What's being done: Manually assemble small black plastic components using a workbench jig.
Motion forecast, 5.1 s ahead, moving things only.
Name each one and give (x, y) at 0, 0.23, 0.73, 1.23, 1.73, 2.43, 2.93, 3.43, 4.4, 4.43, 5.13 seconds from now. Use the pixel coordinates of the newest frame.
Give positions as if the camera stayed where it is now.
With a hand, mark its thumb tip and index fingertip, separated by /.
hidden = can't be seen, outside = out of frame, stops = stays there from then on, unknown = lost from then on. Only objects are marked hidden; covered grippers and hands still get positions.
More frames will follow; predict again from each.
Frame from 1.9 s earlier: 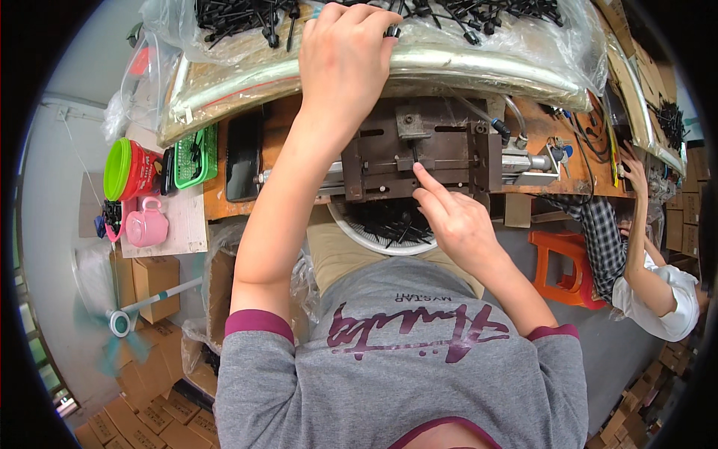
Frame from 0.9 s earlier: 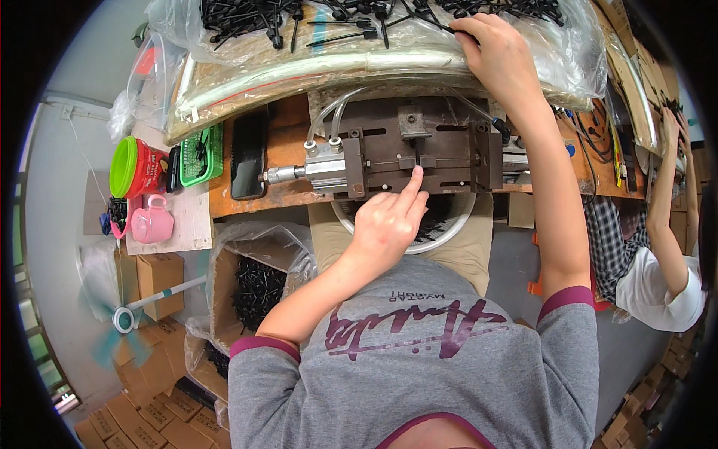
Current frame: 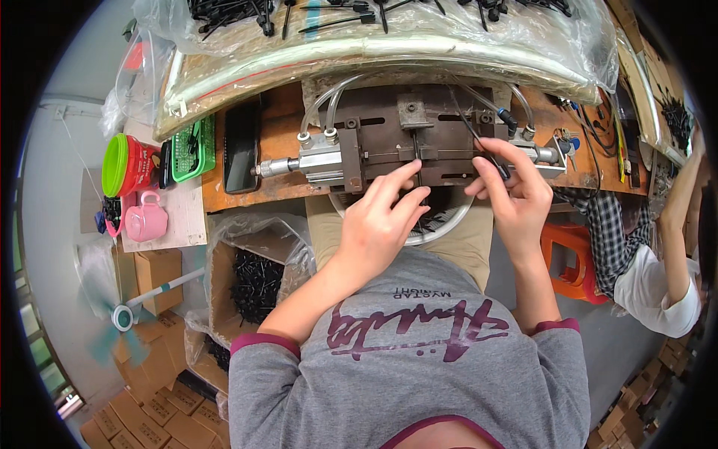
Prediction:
black plastic stem part: (485, 152) (474, 127) (437, 177) (438, 218) (442, 216) (455, 219) (451, 221) (444, 216) (418, 148) (416, 148) hidden
black plastic stem part: hidden hidden hidden hidden hidden hidden hidden hidden (413, 11) (411, 6) (420, 152)
left hand: (420, 207)/(423, 188) (420, 198)/(422, 181) (443, 193)/(453, 187) (442, 224)/(456, 223) (429, 258)/(436, 235) (428, 271)/(439, 247) (427, 271)/(434, 245) (422, 267)/(426, 241) (421, 199)/(420, 185) (420, 200)/(420, 186) (358, 18)/(357, 8)
right hand: (475, 165)/(476, 144) (490, 162)/(487, 128) (440, 223)/(447, 202) (450, 181)/(438, 169) (464, 165)/(448, 166) (484, 165)/(467, 176) (478, 171)/(459, 180) (458, 182)/(446, 179) (434, 12)/(439, 5) (438, 13)/(444, 7) (429, 202)/(431, 189)

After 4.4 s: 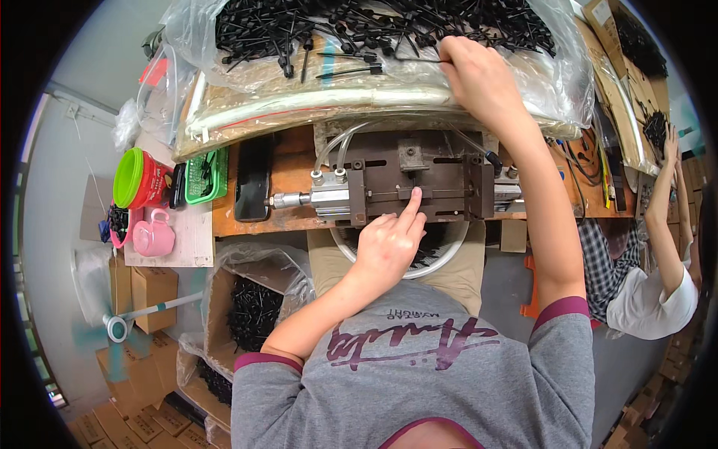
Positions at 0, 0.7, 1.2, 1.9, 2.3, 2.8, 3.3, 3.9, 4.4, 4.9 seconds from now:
black plastic stem part: (417, 59) (419, 191) (414, 197) hidden hidden hidden hidden hidden hidden hidden
black plastic stem part: (352, 72) (363, 63) (366, 112) hidden hidden hidden hidden (413, 270) (388, 258) (402, 251)
left hand: (417, 235)/(417, 222) (370, 66)/(370, 56) (383, 159)/(380, 131) (410, 245)/(402, 233) (373, 257)/(362, 250) (389, 255)/(376, 251) (433, 248)/(427, 244) (415, 290)/(426, 276) (389, 284)/(399, 274) (402, 282)/(413, 271)
right hand: (440, 63)/(445, 58) (425, 237)/(427, 224) (411, 154)/(416, 135) (395, 22)/(385, 2) (366, 37)/(362, 8) (389, 271)/(385, 265) (432, 251)/(427, 240) (404, 292)/(402, 284) (382, 279)/(381, 276) (382, 279)/(381, 276)

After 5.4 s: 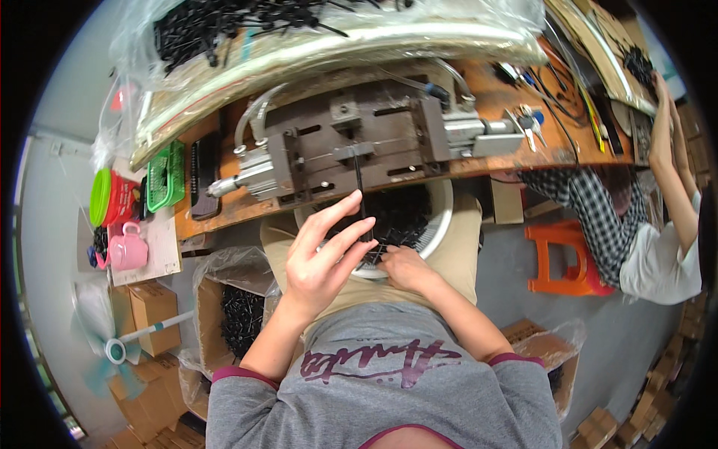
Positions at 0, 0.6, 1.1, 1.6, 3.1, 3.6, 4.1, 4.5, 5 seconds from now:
black plastic stem part: (360, 196) (346, 163) (362, 155) (362, 147) hidden hidden hidden hidden hidden
black plastic stem part: hidden hidden hidden outside (353, 152) (362, 147) hidden hidden hidden
black plastic stem part: hidden hidden hidden hidden hidden hidden (344, 98) (340, 137) (361, 151)
black plastic stem part: hidden hidden hidden hidden hidden hidden (403, 92) (444, 132) (441, 176)
left hand: (366, 246)/(369, 219) (365, 212)/(358, 194) (374, 208)/(368, 188) (370, 206)/(365, 187) (366, 211)/(361, 191) (372, 207)/(366, 188) (341, 141)/(328, 87) (347, 197)/(343, 161) (364, 208)/(363, 187)
right hand: (390, 277)/(389, 273) (270, 19)/outside (297, 14)/(307, 11) (375, 13)/outside (309, 21)/(315, 1) outside (354, 97)/(341, 67) (424, 138)/(415, 115) (448, 157)/(422, 129)

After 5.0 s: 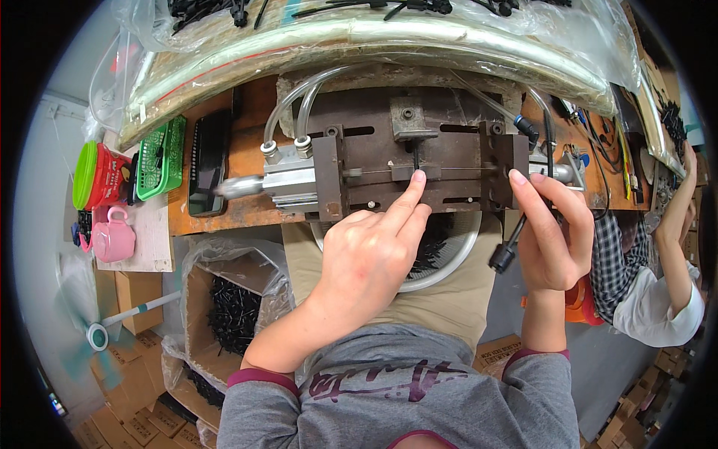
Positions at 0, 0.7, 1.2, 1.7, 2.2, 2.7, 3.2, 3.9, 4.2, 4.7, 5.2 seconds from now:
black plastic stem part: (417, 168) (428, 182) (417, 169) hidden hidden hidden hidden hidden hidden hidden hidden
black plastic stem part: (518, 228) (544, 140) (551, 171) (417, 186) (416, 171) hidden hidden hidden hidden hidden hidden
black plastic stem part: hidden hidden hidden hidden outside (423, 177) (418, 164) hidden hidden hidden hidden
small bunch of black plastic stem parts: hidden hidden hidden hidden hidden hidden hidden outside (478, 163) (472, 190) (507, 184)
black plastic stem part: hidden hidden hidden hidden hidden hidden hidden hidden hidden (449, 217) (462, 264)
left hand: (409, 236)/(415, 213) (414, 239)/(422, 216) (412, 236)/(418, 215) (365, 18)/outside outside (426, 251)/(432, 225) (418, 231)/(420, 209) (435, 243)/(436, 205) (438, 201)/(442, 131) (425, 233)/(448, 198) (429, 318)/(434, 280)
right hand: (522, 203)/(517, 174) (517, 189)/(531, 141) (512, 208)/(543, 178) (444, 244)/(443, 225) (431, 232)/(428, 198) (414, 1)/outside (420, 12)/outside outside (470, 137)/(452, 120) (464, 195)/(448, 161) (509, 184)/(489, 146)

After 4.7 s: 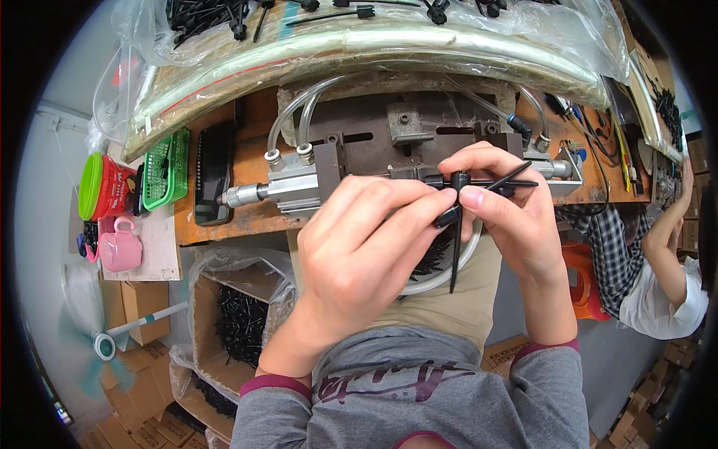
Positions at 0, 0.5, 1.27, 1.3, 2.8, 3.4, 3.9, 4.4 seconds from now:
small bunch of black plastic stem parts: (469, 189) (502, 181) (506, 205) (503, 202) (528, 202) (489, 209) (416, 174) hidden
black plastic stem part: (448, 216) (462, 260) (416, 177) (416, 176) hidden hidden hidden hidden
black plastic stem part: hidden hidden hidden hidden (417, 181) (418, 201) hidden hidden
black plastic stem part: (333, 16) (333, 16) (333, 16) (333, 16) (333, 16) (333, 16) (351, 14) (413, 164)
left hand: (426, 233)/(445, 197) (432, 315)/(435, 276) (422, 242)/(425, 215) (425, 243)/(427, 214) (419, 244)/(419, 224) (415, 162)/(414, 122) (385, 28)/(362, 14) (418, 242)/(421, 215)
right hand: (461, 194)/(444, 162) (503, 181)/(484, 146) (493, 215)/(508, 199) (488, 219)/(500, 202) (549, 209)/(555, 171) (473, 264)/(496, 235) (427, 235)/(431, 220) outside

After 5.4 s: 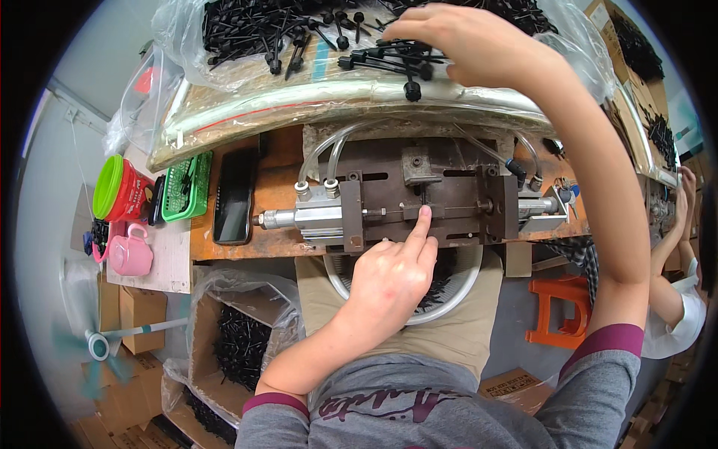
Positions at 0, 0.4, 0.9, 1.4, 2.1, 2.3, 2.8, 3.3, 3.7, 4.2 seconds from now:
black plastic stem part: (409, 79) (409, 79) (403, 118) (421, 214) (424, 202) (425, 202) hidden hidden hidden hidden
bunch of black plastic stem parts: hidden hidden hidden (419, 43) (494, 19) (515, 11) (497, 202) (540, 207) (531, 230) (494, 255)
black plastic stem part: hidden hidden hidden hidden hidden hidden (444, 264) (423, 222) (422, 205) (424, 224)
left hand: (424, 265)/(426, 247) (442, 262)/(437, 222) (408, 164)/(414, 126) (424, 273)/(430, 253) (421, 259)/(424, 244) (423, 261)/(424, 244) (421, 303)/(425, 260) (424, 273)/(414, 259) (423, 264)/(416, 252) (447, 291)/(468, 266)
right hand: (440, 55)/(396, 38) (438, 42)/(433, 28) (427, 52)/(407, 30) (444, 55)/(441, 41) (455, 3)/(463, 5) (486, 12)/(485, 17) (478, 206)/(475, 193) (528, 200)/(529, 185) (527, 226)/(526, 208) (491, 253)/(479, 247)

